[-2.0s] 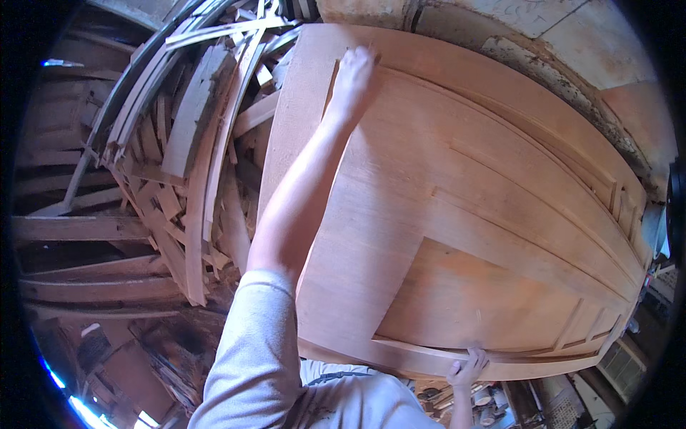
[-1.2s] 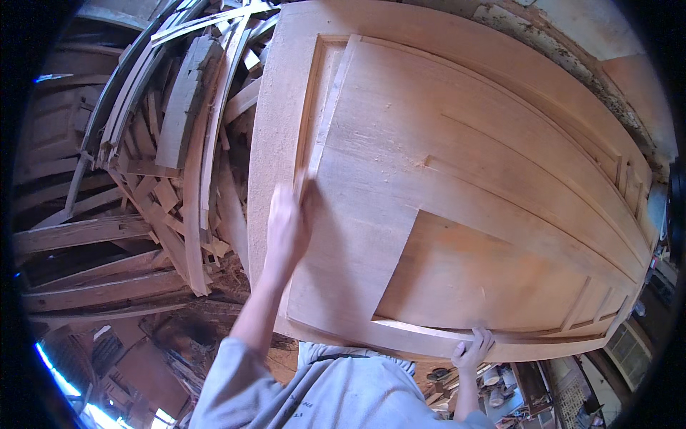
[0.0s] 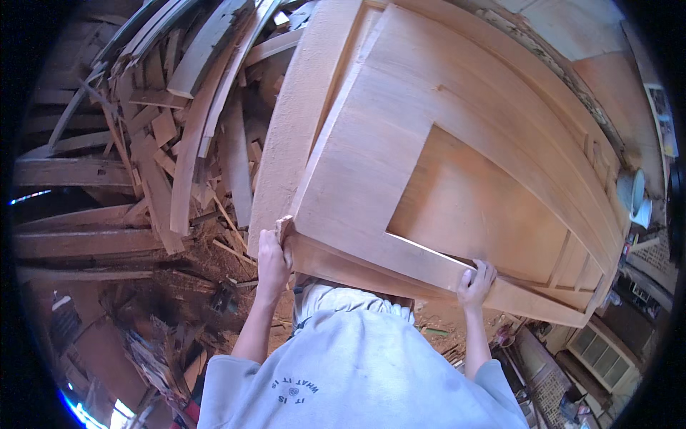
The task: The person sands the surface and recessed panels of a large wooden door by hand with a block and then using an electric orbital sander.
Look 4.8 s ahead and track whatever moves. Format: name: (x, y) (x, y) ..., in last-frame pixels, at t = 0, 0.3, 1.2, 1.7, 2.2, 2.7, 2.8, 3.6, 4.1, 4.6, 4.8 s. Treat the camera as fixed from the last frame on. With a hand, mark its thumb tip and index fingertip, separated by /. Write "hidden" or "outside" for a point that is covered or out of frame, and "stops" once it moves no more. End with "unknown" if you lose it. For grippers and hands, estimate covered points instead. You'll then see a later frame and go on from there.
small sanding block wrapped in sandpaper: (284, 230) (304, 184) (365, 33) (292, 205) (320, 142) (397, 12) outside (295, 192) (288, 235) (419, 292) (435, 281)
left hand: (289, 237)/(281, 234) (304, 189)/(299, 182) (366, 47)/(364, 42) (292, 216)/(287, 210) (321, 151)/(317, 145) (391, 16)/(392, 8) (388, 5)/outside (296, 200)/(291, 190) (291, 241)/(289, 234) (406, 303)/(412, 288) (402, 302)/(408, 284)
right hand: (468, 271)/(476, 261) (466, 273)/(476, 263) (464, 278)/(476, 267) (467, 271)/(479, 261) (465, 273)/(477, 263) (462, 283)/(472, 272) (461, 282)/(472, 271) (467, 269)/(477, 260) (468, 267)/(480, 262) (409, 305)/(428, 286) (436, 288)/(446, 270)

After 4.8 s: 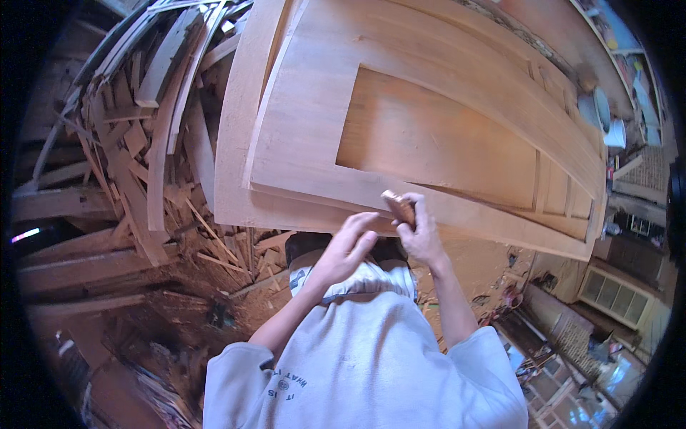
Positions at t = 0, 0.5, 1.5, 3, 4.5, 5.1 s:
small sanding block wrapped in sandpaper: (400, 209) (442, 194) (387, 175) (400, 179) (460, 189) (488, 203)
left hand: (368, 231)/(371, 215) (340, 191)/(312, 194) unknown
right hand: (404, 217)/(408, 194) (451, 203)/(439, 186) (384, 180)/(374, 168) (416, 188)/(407, 175) (468, 198)/(462, 187) (495, 210)/(492, 202)

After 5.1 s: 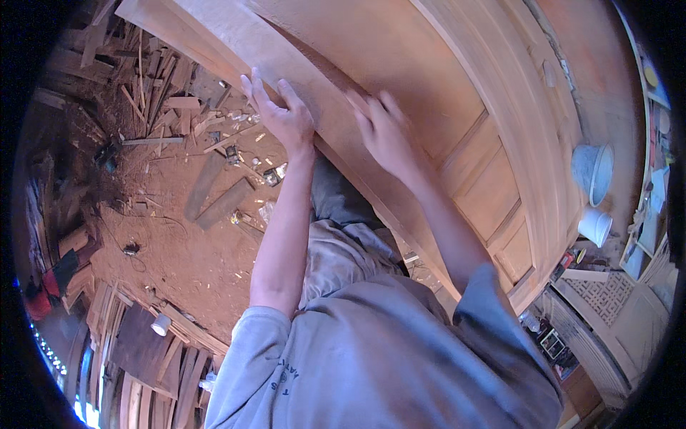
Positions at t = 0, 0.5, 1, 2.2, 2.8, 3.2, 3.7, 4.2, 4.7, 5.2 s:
small sanding block wrapped in sandpaper: (359, 103) (384, 129) (427, 172) (476, 275) (483, 274) (481, 281) (483, 288) (485, 288) (483, 288) (483, 323)
left hand: (284, 79)/(256, 70) (286, 79)/(257, 68) (355, 167)/(314, 162) (389, 197)/(344, 192) (440, 272)/(431, 258) (452, 268)/(436, 259) (454, 270)/(434, 257) (454, 301)/(442, 290) (467, 302)/(460, 292) (474, 336)/(467, 320)
right hand: (365, 120)/(369, 110) (390, 146)/(387, 128) (427, 184)/(429, 173) (472, 276)/(474, 264) (483, 276)/(482, 265) (477, 283)/(480, 274) (479, 289)/(480, 280) (484, 291)/(486, 282) (481, 296)/(485, 291) (481, 330)/(486, 318)

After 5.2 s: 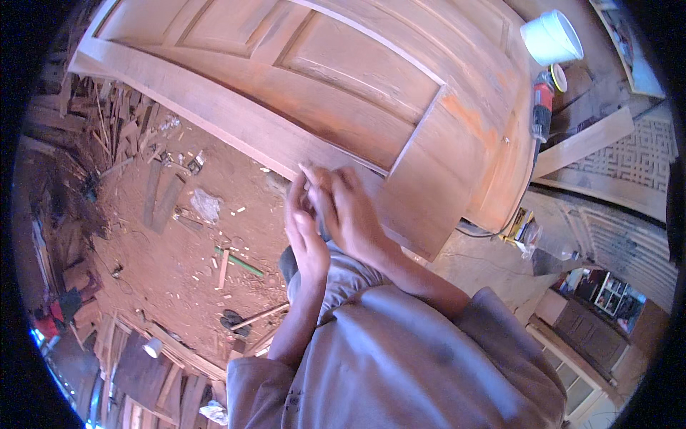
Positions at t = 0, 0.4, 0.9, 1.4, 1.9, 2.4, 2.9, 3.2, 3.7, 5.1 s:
small sanding block wrapped in sandpaper: (315, 177) (352, 147) (398, 133) (391, 120) (402, 141) (406, 126) (429, 92) (444, 103) (423, 96) (430, 103)
left hand: (295, 207)/(281, 182) (353, 158)/(340, 143) (398, 143)/(386, 132) (389, 137)/(382, 124) (402, 155)/(395, 131) (409, 138)/(400, 118) (423, 114)/(426, 88) (436, 120)/(443, 96) (422, 112)/(422, 91) (427, 116)/(429, 89)
right hand: (315, 195)/(318, 165) (448, 195)/(461, 180) (453, 187)/(473, 175) (451, 189)/(472, 176) (449, 191)/(470, 177) stops

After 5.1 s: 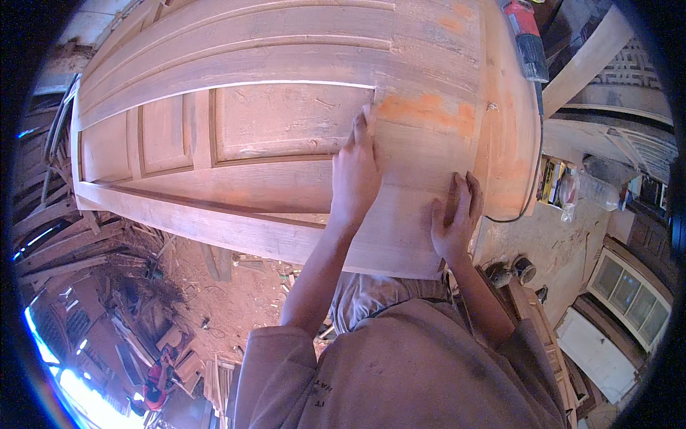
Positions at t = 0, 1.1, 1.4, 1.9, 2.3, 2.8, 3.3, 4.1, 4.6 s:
small sanding block wrapped in sandpaper: (369, 120) (370, 122) (366, 122) (368, 109) (437, 121) (411, 212) (397, 203) (380, 127) (371, 181)
left hand: (374, 137)/(359, 104) (376, 147)/(361, 112) (372, 146)/(356, 114) (376, 133)/(361, 106) (425, 153)/(424, 118) (409, 212)/(404, 203) (391, 248)/(393, 218) (310, 248)/(312, 240) (312, 245)/(315, 238)
right hand: (438, 201)/(459, 175) (440, 200)/(461, 175) (440, 200)/(460, 175) (439, 199)/(459, 174) (439, 199)/(459, 174) (443, 206)/(460, 181) (406, 209)/(395, 183) (395, 140)/(367, 133) (385, 177)/(361, 183)

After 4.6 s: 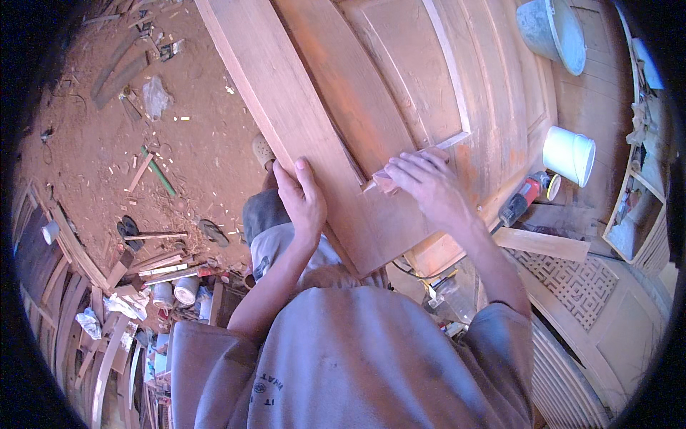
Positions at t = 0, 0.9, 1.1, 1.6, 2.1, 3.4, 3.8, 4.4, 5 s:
small sanding block wrapped in sandpaper: (407, 173) (411, 174) (424, 167) (407, 186) (379, 194) (460, 147) (461, 145) (379, 186) (478, 157)
left hand: (299, 161)/(293, 155) (304, 159)/(298, 154) (303, 160)/(298, 156) (302, 160)/(293, 154) (297, 160)/(291, 151) (293, 166)/(276, 157) (295, 167)/(285, 157) (296, 165)/(281, 155) (242, 124)/(239, 120)
right hand: (420, 181)/(399, 165) (408, 189)/(394, 168) (412, 190)/(400, 166) (403, 205)/(393, 176) (376, 211)/(385, 186) (452, 155)/(474, 139) (452, 150)/(468, 131) (372, 199)/(396, 167) (469, 158)/(475, 153)

